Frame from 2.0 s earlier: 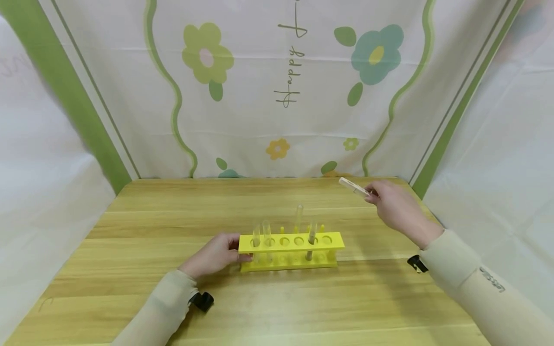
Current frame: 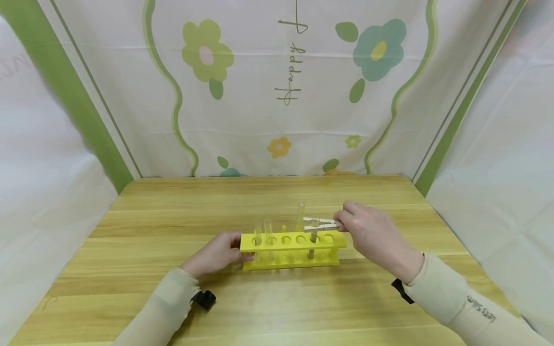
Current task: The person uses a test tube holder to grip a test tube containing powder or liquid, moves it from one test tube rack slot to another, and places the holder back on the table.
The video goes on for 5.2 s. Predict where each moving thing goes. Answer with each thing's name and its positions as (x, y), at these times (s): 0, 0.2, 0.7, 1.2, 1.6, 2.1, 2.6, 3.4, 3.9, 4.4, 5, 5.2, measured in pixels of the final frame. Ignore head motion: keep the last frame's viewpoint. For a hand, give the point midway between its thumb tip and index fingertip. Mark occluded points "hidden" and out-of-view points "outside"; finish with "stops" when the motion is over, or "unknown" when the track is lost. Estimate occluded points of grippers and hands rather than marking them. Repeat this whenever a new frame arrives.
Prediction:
wooden test tube holder: (330, 224) (329, 229) (326, 236) (326, 236) (328, 236) (331, 229) (340, 215) (353, 202) (355, 205) (354, 210) (349, 215) (349, 219)
test tube with gray powder: (313, 239) (313, 239) (313, 239) (313, 239) (315, 238) (318, 231) (324, 216) (335, 202) (338, 206) (338, 211) (334, 216) (333, 220)
right hand: (339, 226) (338, 231) (335, 240) (335, 240) (336, 240) (341, 232) (348, 219) (363, 205) (365, 209) (364, 215) (359, 221) (358, 224)

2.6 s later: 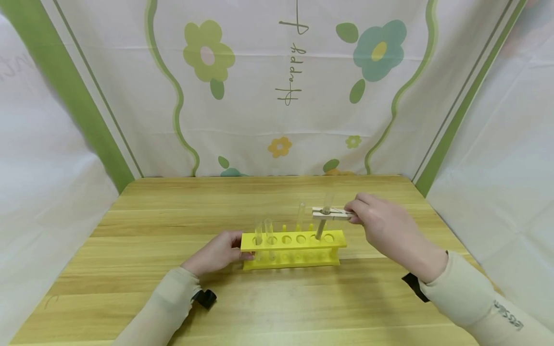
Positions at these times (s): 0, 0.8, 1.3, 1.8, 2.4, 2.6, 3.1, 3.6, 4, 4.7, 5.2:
wooden test tube holder: (340, 214) (353, 201) (355, 204) (354, 209) (350, 215) (349, 218) (346, 225) (343, 231) (341, 235) stops
test tube with gray powder: (325, 215) (336, 201) (338, 205) (338, 210) (335, 216) (334, 219) (332, 226) (329, 233) (328, 238) stops
right hand: (349, 218) (363, 204) (365, 208) (364, 214) (359, 221) (359, 223) (356, 229) (353, 236) (351, 239) stops

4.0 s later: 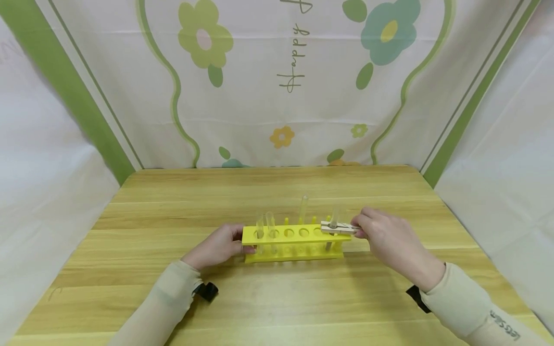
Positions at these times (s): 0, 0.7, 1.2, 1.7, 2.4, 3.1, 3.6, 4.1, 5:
wooden test tube holder: (345, 229) (345, 229) (346, 229) (347, 225) (358, 206) (395, 169) (402, 166) (397, 184) (363, 200)
right hand: (356, 233) (356, 235) (357, 234) (359, 229) (367, 207) (405, 171) (410, 179) (402, 193) (367, 209)

